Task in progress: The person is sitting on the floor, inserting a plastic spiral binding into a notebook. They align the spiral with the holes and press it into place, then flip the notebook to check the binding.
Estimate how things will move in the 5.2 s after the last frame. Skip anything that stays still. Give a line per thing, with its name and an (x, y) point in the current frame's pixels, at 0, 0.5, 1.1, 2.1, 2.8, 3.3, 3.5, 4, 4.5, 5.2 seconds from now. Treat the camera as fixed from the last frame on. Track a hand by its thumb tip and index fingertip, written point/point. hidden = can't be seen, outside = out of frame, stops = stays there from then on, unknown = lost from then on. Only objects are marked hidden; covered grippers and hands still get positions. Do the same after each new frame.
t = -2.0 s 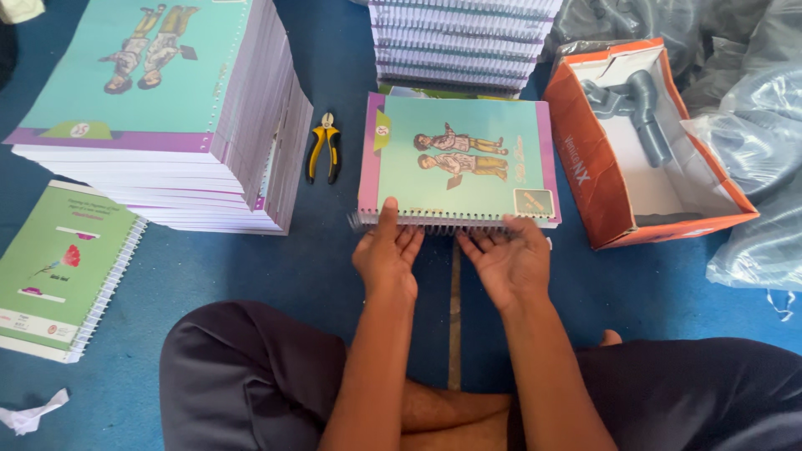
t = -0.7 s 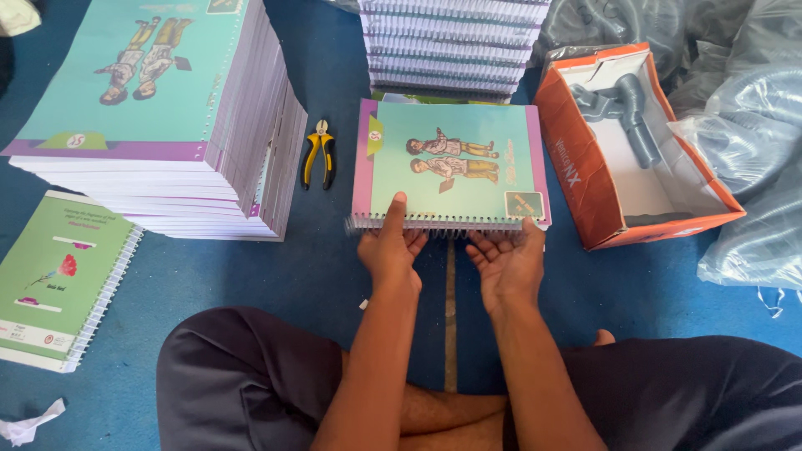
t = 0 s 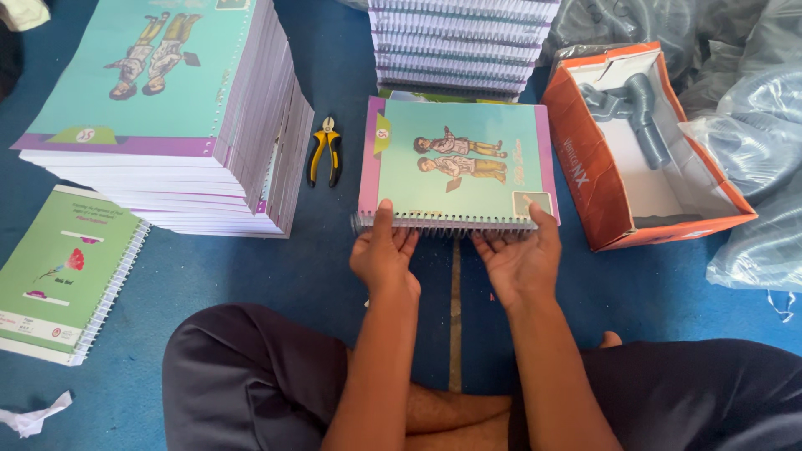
left hand: (385, 206)/(387, 220) (394, 208)/(397, 198) (384, 203)/(394, 199) (398, 198)/(401, 214) (384, 189)/(388, 203) (382, 211)/(382, 209) (380, 203)/(376, 208) (385, 200)/(383, 193) (391, 190)/(400, 201) (392, 203)/(399, 201)
right hand: (539, 207)/(508, 201) (525, 202)/(495, 224) (506, 204)/(490, 228) (541, 216)/(511, 216) (525, 225)/(513, 208) (531, 209)/(511, 215) (533, 223)/(513, 211) (526, 208)/(509, 227) (508, 216)/(499, 224) (522, 209)/(498, 223)

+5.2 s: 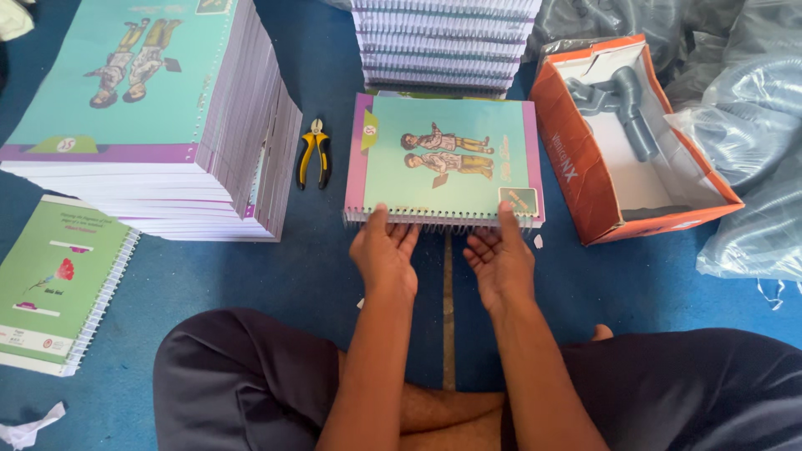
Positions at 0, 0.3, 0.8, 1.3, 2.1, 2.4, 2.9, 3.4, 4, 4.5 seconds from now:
left hand: (378, 203)/(386, 201) (385, 199)/(393, 214) (365, 211)/(370, 206) (360, 203)/(370, 199) (401, 203)/(402, 210) (382, 195)/(396, 203) (377, 194)/(384, 203) (367, 201)/(381, 209) (351, 201)/(367, 208) (366, 209)/(375, 213)
right hand: (507, 205)/(486, 220) (536, 217)/(505, 214) (541, 199)/(496, 212) (514, 206)/(501, 218) (507, 201)/(483, 203) (482, 210)/(475, 219) (487, 209)/(480, 224) (537, 207)/(511, 212) (544, 206)/(514, 213) (515, 208)/(502, 208)

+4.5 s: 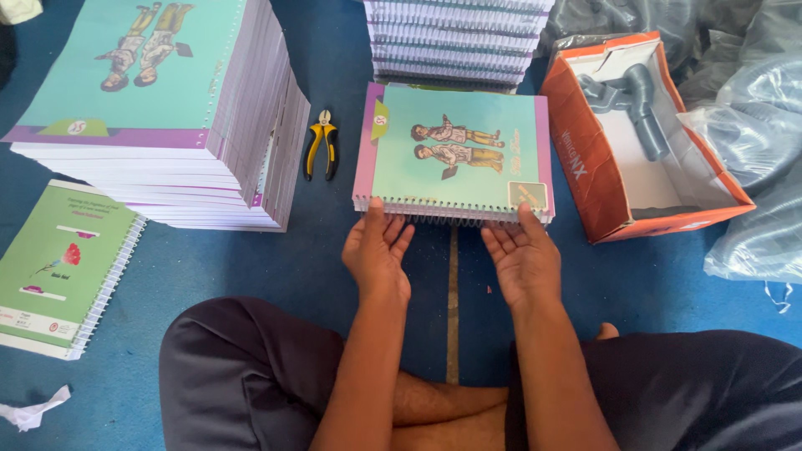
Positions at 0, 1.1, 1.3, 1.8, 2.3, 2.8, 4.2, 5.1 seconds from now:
teal and purple spiral notebook: (454, 152) (451, 153) (449, 153) (450, 189) (438, 227) (426, 222) stops
left hand: (376, 203)/(384, 208) (457, 240)/(445, 218) (448, 212)/(452, 199) (438, 171)/(447, 151) (444, 218)/(441, 191) (545, 214)/(545, 182) (547, 212)/(548, 190) (550, 206)/(542, 186)
right hand: (526, 205)/(512, 205) (541, 200)/(500, 204) (548, 199)/(498, 202) (537, 218)/(578, 165) (512, 223)/(518, 197) (561, 223)/(560, 181) (549, 211)/(538, 204) (551, 205)/(537, 197)

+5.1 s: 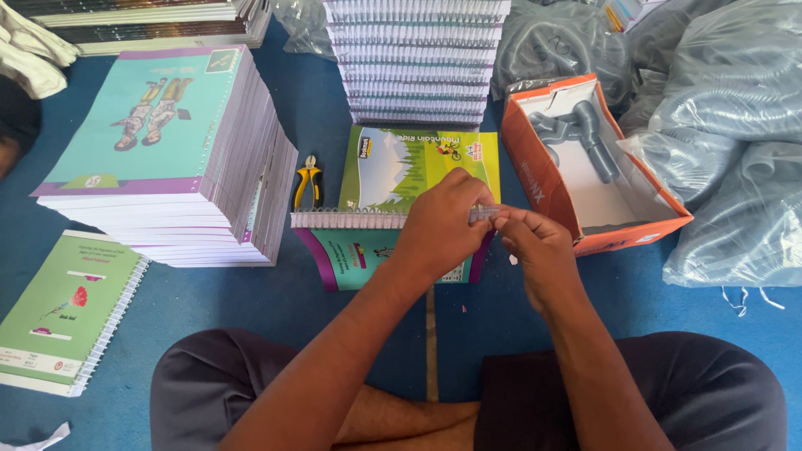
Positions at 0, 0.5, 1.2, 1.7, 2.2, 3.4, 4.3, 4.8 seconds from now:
teal and purple spiral notebook: (395, 246) (396, 245) (394, 246) (396, 244) (395, 245) (398, 247) (310, 244) (357, 251)
left hand: (494, 220)/(484, 204) (493, 219)/(483, 214) (492, 227)/(501, 204) (493, 232)/(494, 207) (491, 240)/(490, 210) (370, 198)/(347, 223) (329, 217)/(279, 150) (355, 251)/(378, 171)
right hand: (501, 222)/(491, 215) (502, 218)/(491, 218) (518, 210)/(505, 209) (513, 209)/(505, 213) (505, 214)/(499, 214) (456, 255)/(459, 235) (428, 302)/(433, 245) (435, 273)/(467, 212)

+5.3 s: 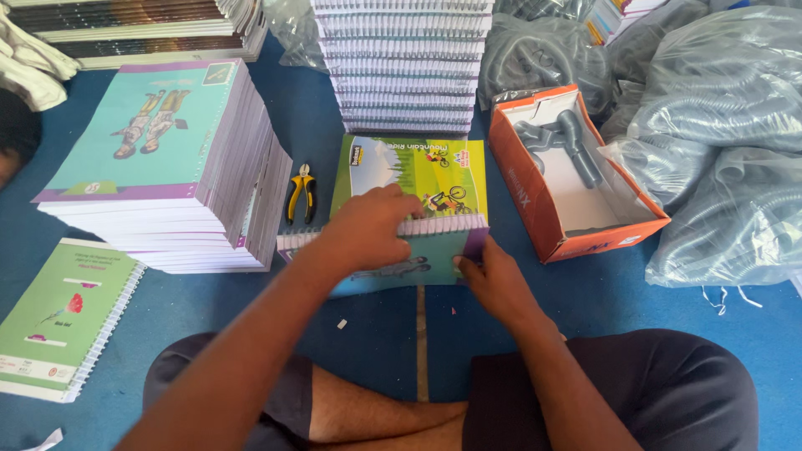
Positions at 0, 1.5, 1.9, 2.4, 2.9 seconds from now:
left hand: (403, 248)/(418, 216) (476, 224)/(470, 207) (476, 220)/(476, 207) (470, 217)/(466, 207) (474, 236)/(474, 220)
right hand: (457, 257)/(464, 241) (491, 222)/(480, 223) (488, 224)/(481, 227) (481, 222)/(476, 224) (493, 218)/(483, 218)

